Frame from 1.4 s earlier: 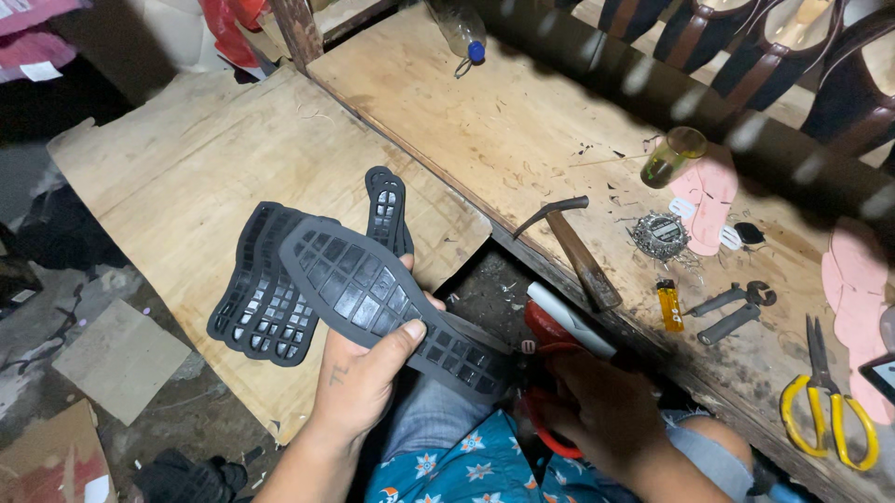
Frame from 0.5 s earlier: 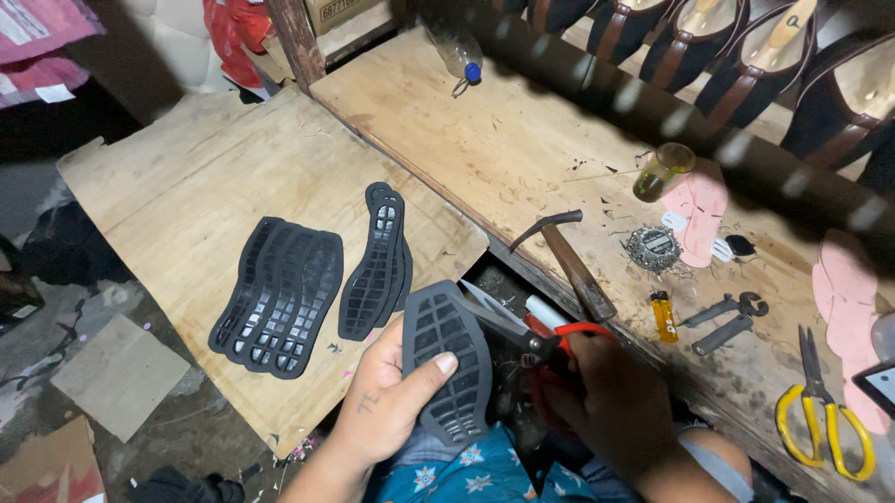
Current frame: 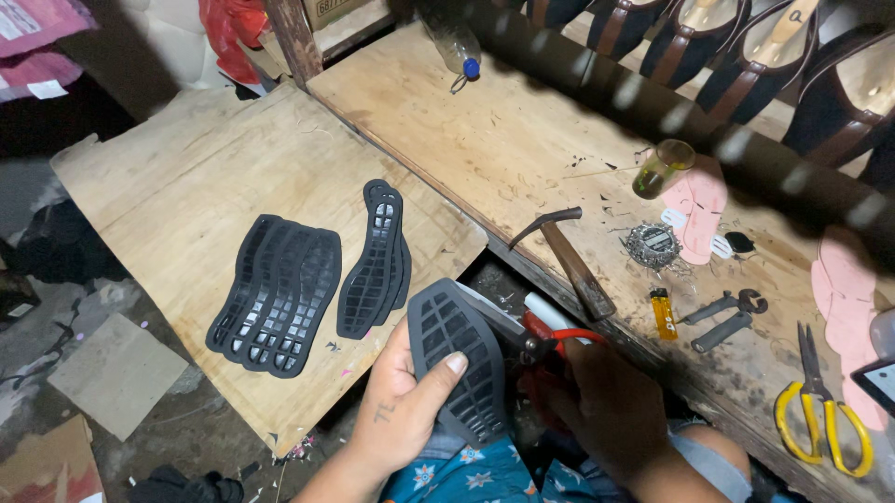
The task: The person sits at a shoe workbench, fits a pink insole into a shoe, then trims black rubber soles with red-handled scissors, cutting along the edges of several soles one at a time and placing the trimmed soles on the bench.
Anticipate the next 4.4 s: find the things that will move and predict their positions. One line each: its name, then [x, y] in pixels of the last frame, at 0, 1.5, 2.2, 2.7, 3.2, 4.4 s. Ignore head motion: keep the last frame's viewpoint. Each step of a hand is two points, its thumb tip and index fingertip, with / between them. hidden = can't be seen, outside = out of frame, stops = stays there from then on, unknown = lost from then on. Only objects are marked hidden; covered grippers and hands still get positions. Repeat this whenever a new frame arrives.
black rubber sole: [457, 363] [452, 379] [441, 381] [432, 388] [434, 391] [412, 325]
red-handled scissors: [536, 349] [548, 350] [569, 343] [578, 349] [566, 349] [580, 342]
left hand: [460, 359]/[461, 315] [451, 372]/[461, 317] [439, 381]/[461, 305] [429, 385]/[461, 309] [434, 384]/[466, 313] [391, 302]/[382, 277]
right hand: [537, 387]/[562, 349] [559, 389]/[579, 355] [573, 380]/[605, 345] [585, 391]/[607, 354] [568, 388]/[598, 352] [580, 382]/[603, 353]

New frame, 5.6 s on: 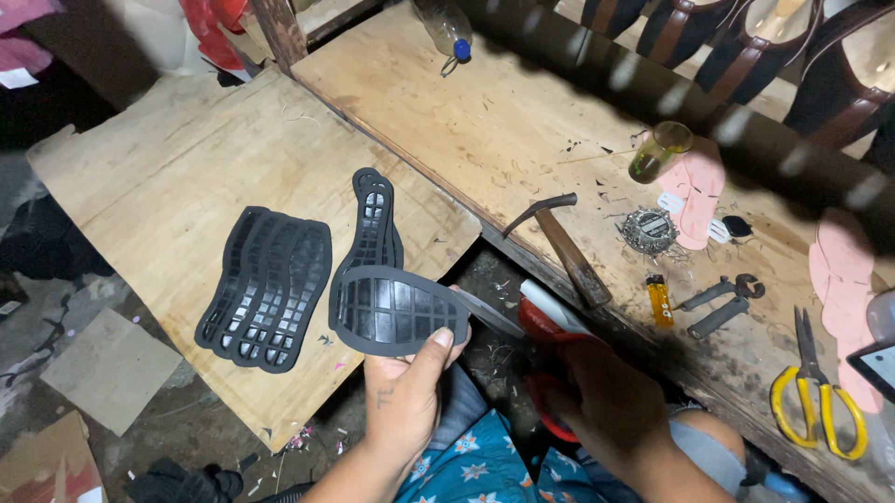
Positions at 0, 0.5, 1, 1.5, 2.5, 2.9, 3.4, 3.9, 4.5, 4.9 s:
black rubber sole: [397, 310] [405, 311] [416, 319] [397, 316] [390, 362] [448, 276] [532, 363] [403, 310] [394, 330] [399, 328]
red-handled scissors: [538, 352] [537, 349] [544, 367] [527, 351] [544, 387] [569, 380] [609, 299] [532, 335] [508, 380] [507, 385]
left hand: [443, 332]/[442, 300] [453, 344]/[448, 322] [467, 365]/[457, 318] [403, 307]/[387, 265] [366, 300]/[429, 276] [446, 267]/[445, 248] [497, 369]/[516, 352] [433, 338]/[436, 323] [415, 343]/[421, 325] [419, 342]/[425, 326]
right hand: [543, 386]/[559, 355] [541, 384]/[557, 349] [544, 381]/[546, 347] [509, 397]/[520, 362] [540, 398]/[537, 369] [561, 404]/[556, 382] [558, 357]/[558, 313] [522, 384]/[525, 350] [518, 430]/[529, 385] [522, 424]/[526, 378]

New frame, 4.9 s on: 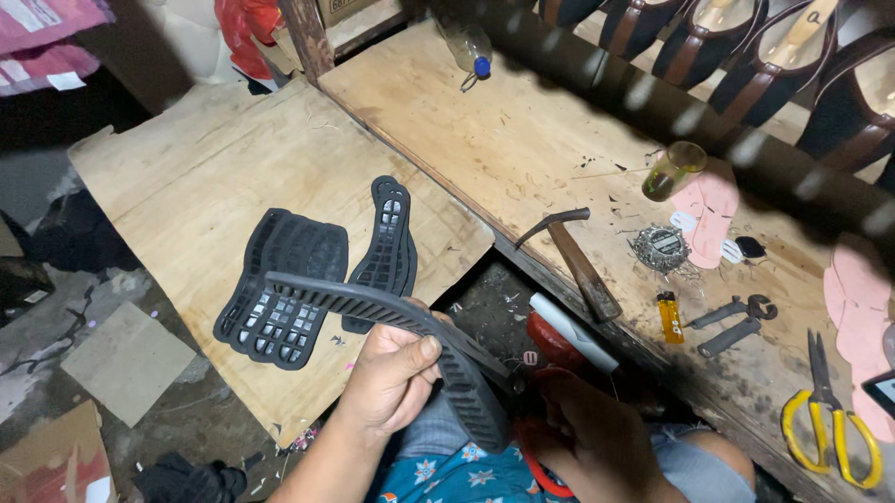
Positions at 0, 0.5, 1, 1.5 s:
black rubber sole: [413, 328] [422, 332] [450, 342] [483, 212]
red-handled scissors: [515, 391] [539, 380] [601, 272] [597, 266]
left hand: [432, 343]/[437, 329] [402, 329]/[447, 307] [412, 312]/[477, 329] [484, 208]/[488, 190]
right hand: [529, 431]/[533, 386] [538, 409]/[548, 370] [599, 296]/[627, 286] [603, 284]/[619, 274]

